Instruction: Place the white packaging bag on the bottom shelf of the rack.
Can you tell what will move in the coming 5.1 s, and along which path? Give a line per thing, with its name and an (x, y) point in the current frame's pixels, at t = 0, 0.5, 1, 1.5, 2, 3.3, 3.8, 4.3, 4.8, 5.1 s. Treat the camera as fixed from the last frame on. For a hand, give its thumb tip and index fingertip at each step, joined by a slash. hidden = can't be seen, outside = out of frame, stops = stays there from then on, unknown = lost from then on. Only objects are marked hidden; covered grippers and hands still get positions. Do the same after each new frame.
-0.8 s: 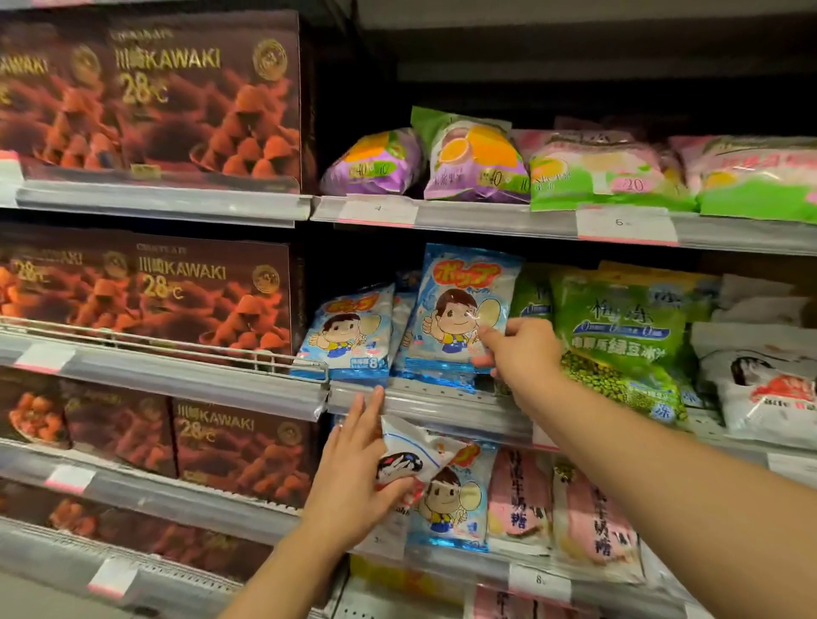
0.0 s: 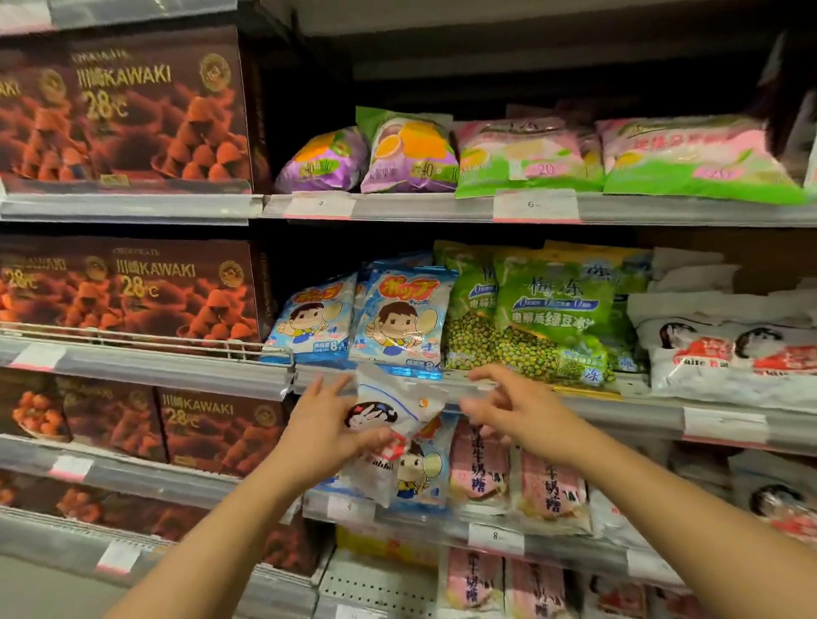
white White Rabbit candy bag: (387, 430) (543, 365) (548, 374) (546, 374) (545, 372) (692, 517) (713, 502) (692, 502) stops
blue cartoon candy bag: (402, 319) (402, 319) (402, 319) (402, 319) (407, 320) (385, 317) stops
blue cartoon candy bag: (313, 320) (313, 320) (313, 315) (330, 315) stops
left hand: (398, 433)/(386, 401) (465, 349)/(459, 367) (356, 325)/(348, 311) (392, 335)/(377, 295) (423, 354)/(411, 319) (704, 512)/(671, 531) (601, 465)/(613, 392) (602, 460)/(613, 390) stops
right hand: (459, 404)/(462, 381) (535, 385)/(537, 362) (543, 381)/(547, 366) (541, 380)/(549, 368) (541, 380)/(548, 366) (667, 566)/(697, 546) (704, 509)/(747, 506) (695, 524)/(734, 503) (785, 525)/outside (778, 525)/(802, 524)

